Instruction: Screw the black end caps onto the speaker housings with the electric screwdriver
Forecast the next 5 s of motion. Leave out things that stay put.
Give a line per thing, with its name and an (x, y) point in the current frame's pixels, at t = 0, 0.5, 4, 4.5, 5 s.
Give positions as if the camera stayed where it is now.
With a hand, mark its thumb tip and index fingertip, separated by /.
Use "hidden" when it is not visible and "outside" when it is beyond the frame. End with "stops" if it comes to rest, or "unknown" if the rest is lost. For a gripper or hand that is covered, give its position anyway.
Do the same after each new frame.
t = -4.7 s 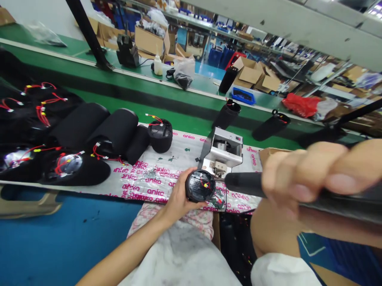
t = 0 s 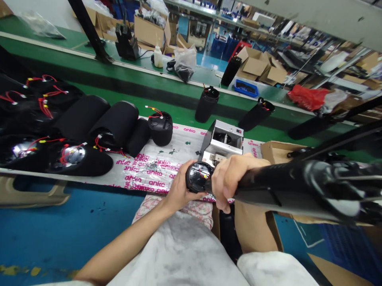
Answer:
black electric screwdriver: (289, 189) (310, 159) hidden hidden (236, 177)
black cylindrical speaker housing: (199, 178) (198, 178) hidden (141, 70) (121, 76)
black cylindrical speaker housing: (207, 105) (207, 105) (207, 105) (207, 105) (202, 86)
left hand: (207, 193)/(193, 161) (206, 194)/(191, 162) (168, 74)/(152, 13) (145, 83)/(139, 77) (186, 94)/(181, 88)
right hand: (247, 191)/(228, 202) outside/(296, 153) unknown

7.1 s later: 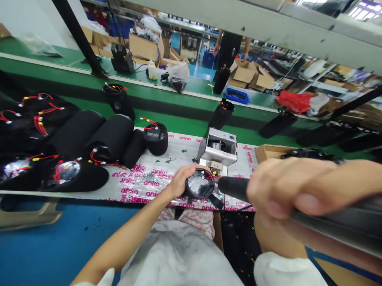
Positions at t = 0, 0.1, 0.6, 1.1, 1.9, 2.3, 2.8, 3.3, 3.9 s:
black electric screwdriver: (322, 211) (302, 192) (263, 160) (234, 134) (244, 148) (301, 167) (240, 160) (237, 156) (228, 147)
black cylindrical speaker housing: (201, 185) (200, 184) (199, 184) (198, 184) (201, 188) (188, 191) (190, 188) stops
left hand: (196, 166)/(208, 172) (196, 166)/(208, 172) (197, 164)/(206, 174) (195, 164)/(200, 181) (195, 167)/(204, 170) (190, 169)/(200, 179) (182, 176)/(194, 172) (187, 172)/(201, 173) (184, 170)/(195, 187)
right hand: (339, 199)/(279, 205) (299, 185)/(251, 189) (287, 146)/(211, 157) (291, 118)/(200, 159) (311, 144)/(216, 157) outside/(269, 161) (282, 153)/(230, 157) unknown

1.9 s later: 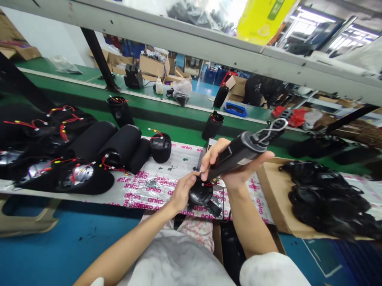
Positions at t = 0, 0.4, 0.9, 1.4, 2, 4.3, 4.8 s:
black electric screwdriver: (234, 156) (282, 174) (235, 168) (230, 164) (220, 155) (244, 195) (254, 203)
black cylindrical speaker housing: (201, 193) (187, 194) (190, 194) (193, 193) (191, 194) (193, 194) (195, 195)
left hand: (195, 174)/(203, 178) (191, 176)/(200, 186) (183, 183)/(194, 180) (188, 179)/(201, 181) (185, 176)/(195, 193) (203, 211)/(191, 177) (203, 211)/(191, 177)
right hand: (278, 153)/(213, 163) (352, 190)/(257, 169) (270, 162)/(227, 165) unknown

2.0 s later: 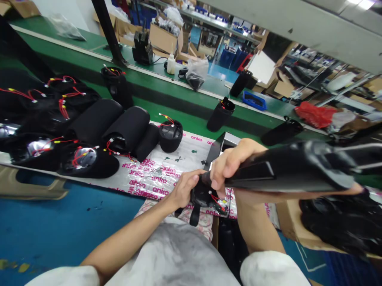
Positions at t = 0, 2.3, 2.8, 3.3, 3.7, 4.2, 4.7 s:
black electric screwdriver: (281, 169) (324, 243) (325, 248) (326, 251) (320, 198) (273, 179) (341, 243)
left hand: (199, 174)/(205, 191) (212, 210)/(202, 173) stops
right hand: (334, 163)/(228, 180) (320, 262)/(266, 234) unknown

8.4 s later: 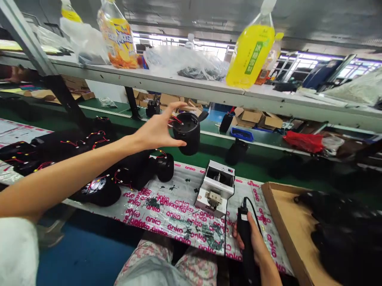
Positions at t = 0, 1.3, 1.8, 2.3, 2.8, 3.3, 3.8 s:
black electric screwdriver: (246, 242) (256, 198) (226, 188) (215, 179) (198, 164) (198, 166) (218, 175)
black cylindrical speaker housing: (187, 133) (190, 215) (190, 213) (192, 214) stops
left hand: (187, 144)/(184, 106) (185, 198)/(196, 201) (187, 194)/(198, 201) (187, 193)/(199, 202) (186, 191)/(196, 206) (186, 192)/(193, 209) (187, 198)/(196, 199)
right hand: (246, 210)/(237, 229) (290, 204)/(239, 190) (246, 191)/(214, 184) unknown

